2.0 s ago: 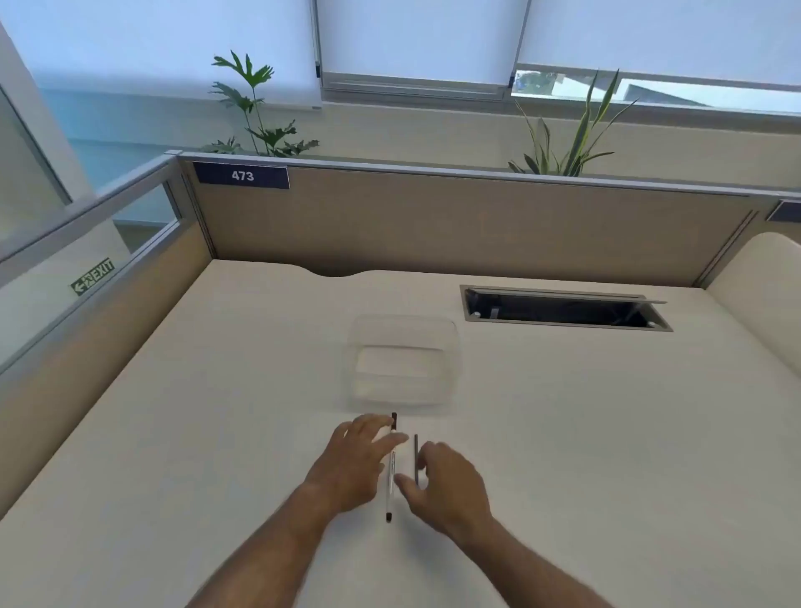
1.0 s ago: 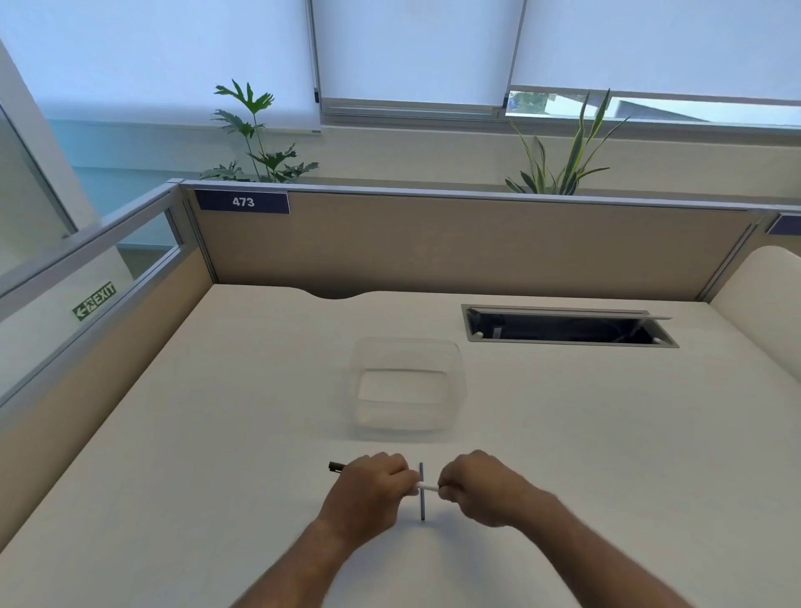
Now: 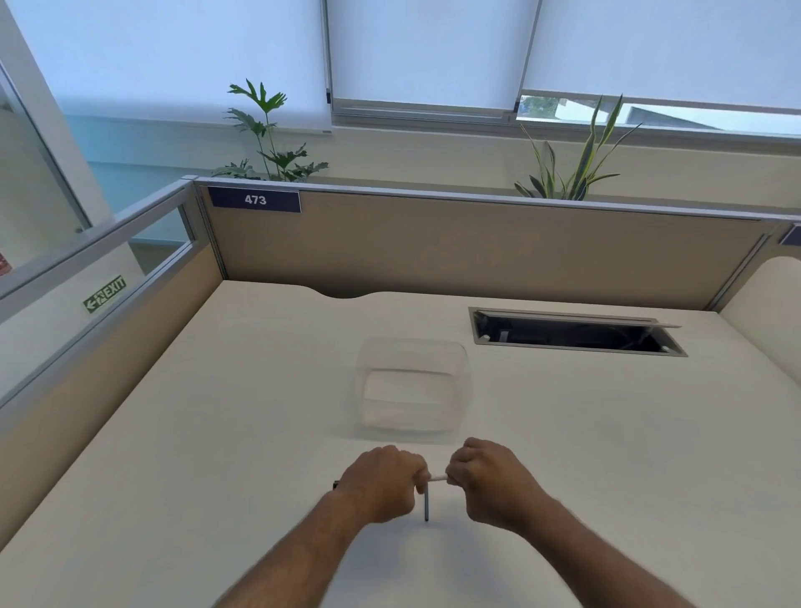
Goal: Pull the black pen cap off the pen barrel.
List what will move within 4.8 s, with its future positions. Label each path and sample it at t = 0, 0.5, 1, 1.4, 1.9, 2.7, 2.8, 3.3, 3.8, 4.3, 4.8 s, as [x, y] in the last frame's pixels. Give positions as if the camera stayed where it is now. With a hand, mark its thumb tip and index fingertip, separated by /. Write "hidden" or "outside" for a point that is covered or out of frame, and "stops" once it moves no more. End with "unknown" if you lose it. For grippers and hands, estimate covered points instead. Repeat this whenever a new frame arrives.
white pen barrel with black end: [400, 480] [404, 468] [398, 470] stops
left hand: [409, 474]/[418, 486] [432, 471]/[427, 472] [417, 469]/[428, 472] [418, 470]/[426, 473] [418, 465]/[429, 474] [445, 468]/[437, 465] [442, 465]/[433, 464] [436, 466]/[431, 469] [441, 467]/[427, 472] [435, 460]/[439, 465] [437, 464]/[444, 469]
right hand: [474, 492]/[459, 495] [462, 467]/[462, 478] [454, 469]/[452, 464] [458, 471]/[452, 473] [450, 473]/[458, 459] [449, 480]/[453, 459] [442, 493]/[442, 456] [451, 473]/[450, 466] [449, 461]/[453, 483] [453, 460]/[459, 475] [456, 471]/[457, 468]

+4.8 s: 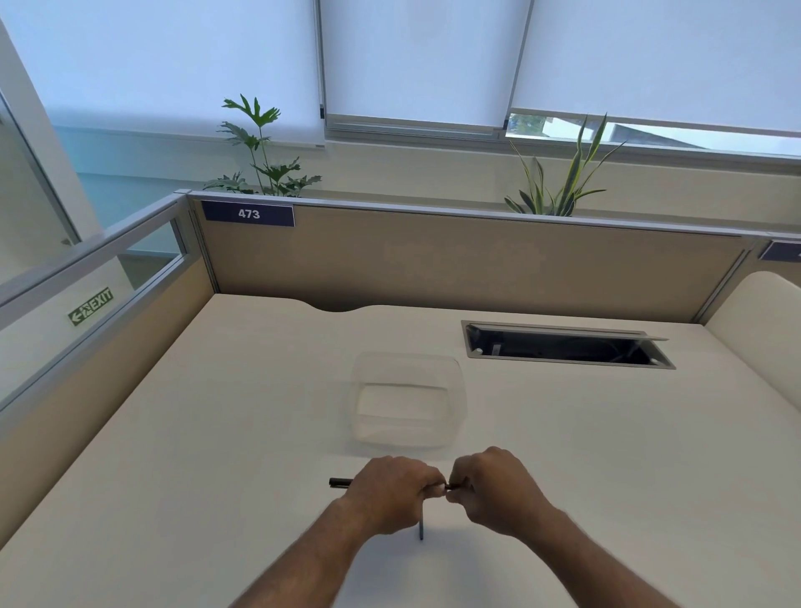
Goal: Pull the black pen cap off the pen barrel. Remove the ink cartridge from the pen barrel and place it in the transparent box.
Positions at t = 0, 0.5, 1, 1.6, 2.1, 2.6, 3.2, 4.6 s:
white pen barrel with black end: [389, 485] [377, 477] [388, 455] [392, 468] [414, 455] [433, 447] [408, 450] [404, 462]
black pen cap: [452, 488] [464, 474] [473, 498] hidden hidden [465, 502] stops
left hand: [432, 481]/[438, 487] [425, 468]/[421, 471] [408, 440]/[400, 443] [406, 432]/[398, 430] [392, 436]/[377, 436] [390, 489]/[373, 462] [382, 506]/[353, 463] [381, 506]/[352, 478]
right hand: [451, 488]/[452, 485] [466, 481]/[467, 481] [469, 497]/[479, 507] [441, 503]/[461, 508] [442, 473]/[444, 469] [450, 433]/[453, 427] [413, 443]/[410, 434] [411, 451]/[408, 443]

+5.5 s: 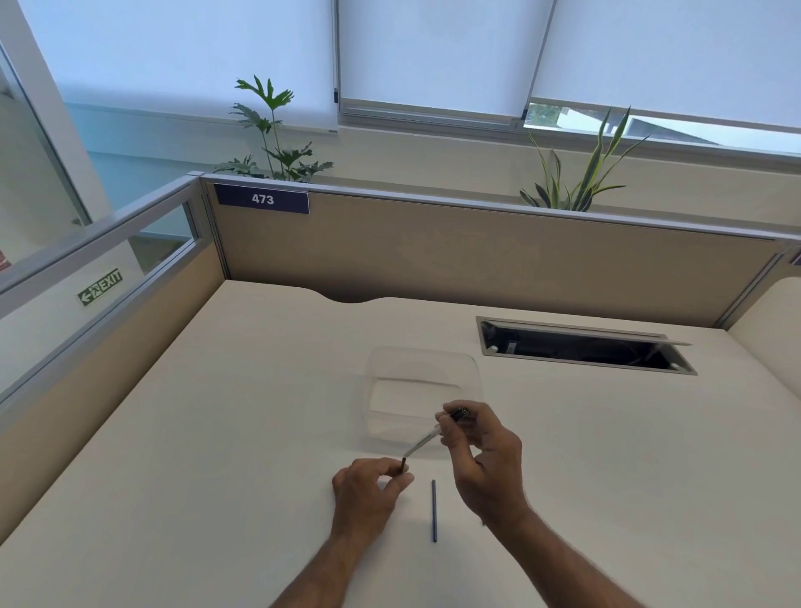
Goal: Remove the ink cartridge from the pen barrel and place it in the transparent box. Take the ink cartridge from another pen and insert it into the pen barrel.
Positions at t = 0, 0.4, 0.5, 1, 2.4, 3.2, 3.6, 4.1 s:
white pen barrel with black end: [436, 434] [447, 433] [441, 442] [425, 441] [386, 440] [391, 436] [391, 438] [395, 443]
dark ink cartridge: [404, 464] [413, 453] [418, 440] [426, 426] [428, 409] [426, 397] stops
blue ink cartridge: [434, 510] [434, 510] [434, 510] [434, 510] [434, 510] [435, 511] [436, 513] [445, 460]
left hand: [411, 475]/[408, 472] [423, 446]/[424, 444] [423, 436]/[430, 433] [433, 418]/[436, 413] [395, 418]/[394, 409] [400, 424]/[403, 415] [398, 428]/[402, 418] [405, 431]/[410, 423]
right hand: [448, 421]/[449, 411] [471, 438]/[481, 436] [467, 450]/[476, 450] [432, 454]/[442, 434] [449, 404]/[444, 391] [432, 531]/[449, 527] [444, 522]/[450, 520] [450, 470]/[452, 471]

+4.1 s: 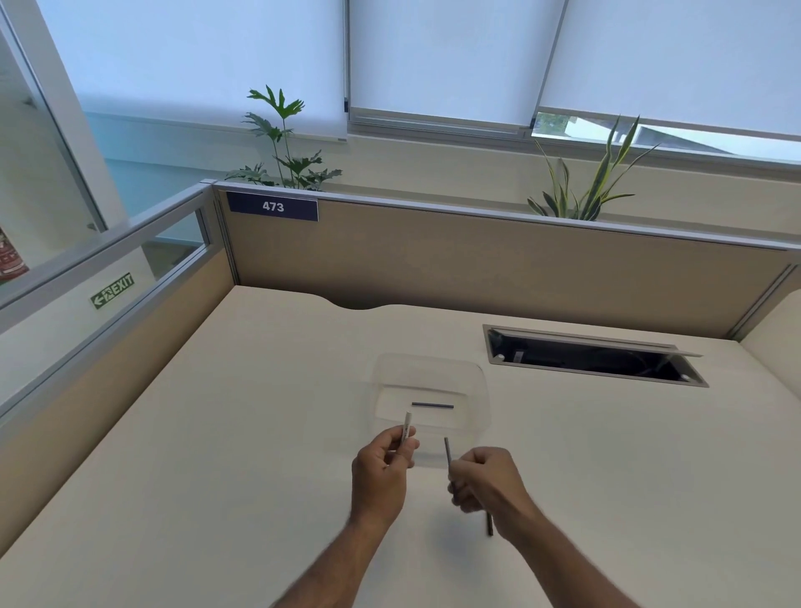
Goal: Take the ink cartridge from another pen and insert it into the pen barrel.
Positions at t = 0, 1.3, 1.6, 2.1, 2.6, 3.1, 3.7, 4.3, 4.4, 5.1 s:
white pen barrel with black end: [400, 451] [418, 461] [417, 461] [410, 458] [412, 460] [412, 466] [407, 476] [409, 482] stops
black pen cap: [489, 521] [489, 521] [489, 521] [489, 521] [484, 513] [479, 483] [468, 450] [474, 458] [474, 461] hidden
blue ink cartridge: [451, 469] [461, 405] [448, 421] hidden hidden hidden hidden hidden hidden hidden
left hand: [411, 439]/[416, 431] [435, 450]/[434, 433] [435, 449]/[436, 430] [429, 449]/[434, 430] [425, 450]/[436, 435] [430, 454]/[444, 455] [434, 461]/[455, 443] [437, 470]/[457, 455] [439, 470]/[459, 456] [454, 470]/[455, 484]
right hand: [456, 480]/[457, 481] [449, 416]/[452, 410] [440, 430]/[442, 424] [463, 461]/[472, 450] [489, 538]/[501, 540] [486, 501]/[487, 492] [475, 454]/[469, 452] [467, 467]/[461, 461] [463, 473]/[458, 463] [463, 476]/[459, 466]

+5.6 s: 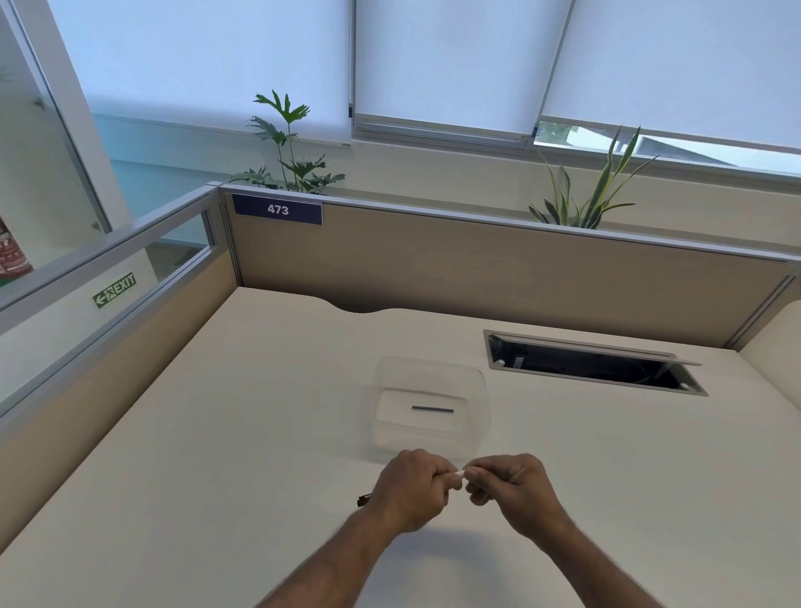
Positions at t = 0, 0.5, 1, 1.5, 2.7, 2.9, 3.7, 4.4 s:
white pen barrel with black end: [413, 485] [411, 472] [411, 474] [412, 481] [417, 469] [411, 475] [408, 486] [409, 469]
left hand: [456, 471]/[456, 487] [456, 468]/[443, 476] [458, 470]/[455, 466] [458, 476]/[446, 481] [460, 473]/[459, 468] [455, 467]/[442, 477] [446, 466]/[446, 485] [456, 473]/[446, 469]
right hand: [470, 472]/[463, 478] [463, 465]/[457, 474] [466, 471]/[465, 472] [466, 471]/[472, 493] [466, 452]/[478, 506] [466, 462]/[473, 488] [460, 460]/[466, 497] [463, 453]/[470, 496]

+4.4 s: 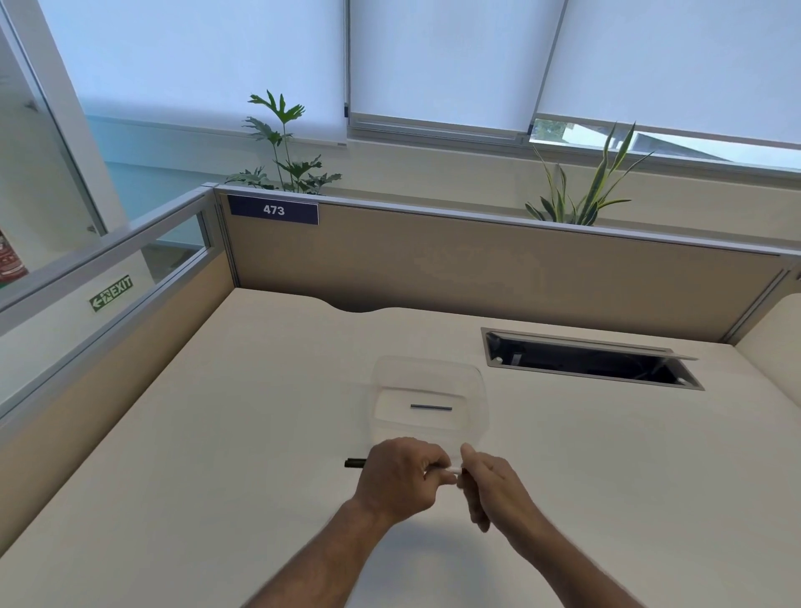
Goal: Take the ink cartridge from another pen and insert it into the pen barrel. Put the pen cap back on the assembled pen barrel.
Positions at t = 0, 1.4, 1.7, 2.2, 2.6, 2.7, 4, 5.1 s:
white pen barrel with black end: [408, 468] [408, 476] [414, 480] [407, 452] [405, 446] [405, 447] [489, 470] [479, 483]
left hand: [454, 471]/[445, 466] [454, 464]/[449, 481] [455, 471]/[450, 491] [450, 465]/[441, 464] [432, 444]/[427, 470] [437, 446]/[429, 468] [429, 508]/[398, 455] [430, 525]/[390, 480]
right hand: [461, 451]/[469, 493] [466, 465]/[470, 478] [469, 464]/[480, 490] [460, 462]/[477, 485] [448, 474]/[476, 484] [451, 469]/[474, 485] [507, 426]/[485, 476] [488, 434]/[484, 489]

